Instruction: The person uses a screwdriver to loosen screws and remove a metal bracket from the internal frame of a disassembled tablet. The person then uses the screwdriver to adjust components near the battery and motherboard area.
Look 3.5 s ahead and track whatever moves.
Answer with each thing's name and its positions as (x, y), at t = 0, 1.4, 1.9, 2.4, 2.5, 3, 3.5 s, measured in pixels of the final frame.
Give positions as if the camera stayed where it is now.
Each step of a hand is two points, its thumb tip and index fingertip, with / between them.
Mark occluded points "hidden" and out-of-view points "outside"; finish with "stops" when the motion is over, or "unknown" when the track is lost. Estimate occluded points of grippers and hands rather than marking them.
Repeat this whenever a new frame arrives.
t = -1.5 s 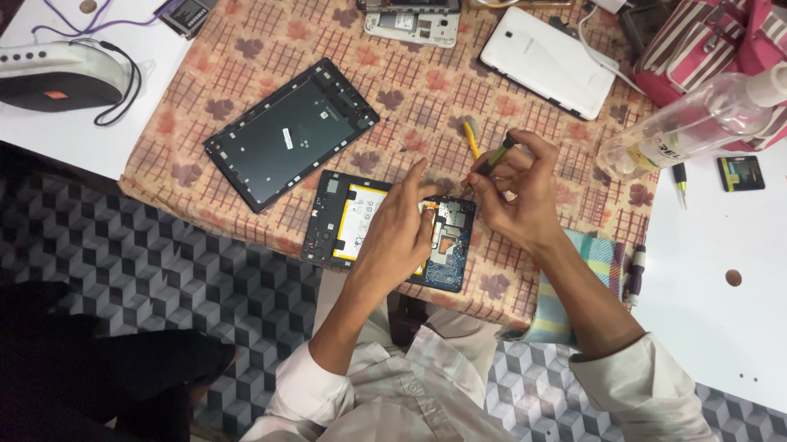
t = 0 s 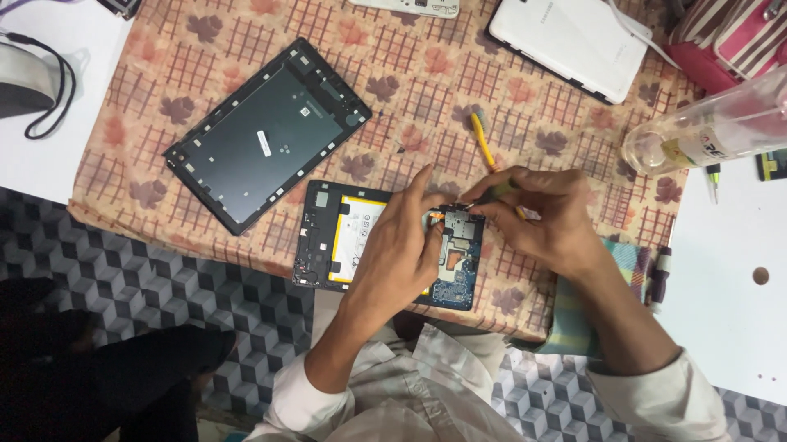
green and black screwdriver: (494, 193) (488, 190) (493, 201) (494, 200) (495, 203) (499, 186) (511, 173)
left hand: (436, 227)/(424, 166) (439, 228)/(428, 174) (441, 344)/(452, 345) (437, 226)/(426, 171) stops
right hand: (484, 209)/(489, 185) (467, 204)/(484, 202) (481, 216)/(524, 185) (480, 216)/(529, 184) (478, 219)/(527, 182) (489, 202)/(532, 183) (489, 196)/(549, 152)

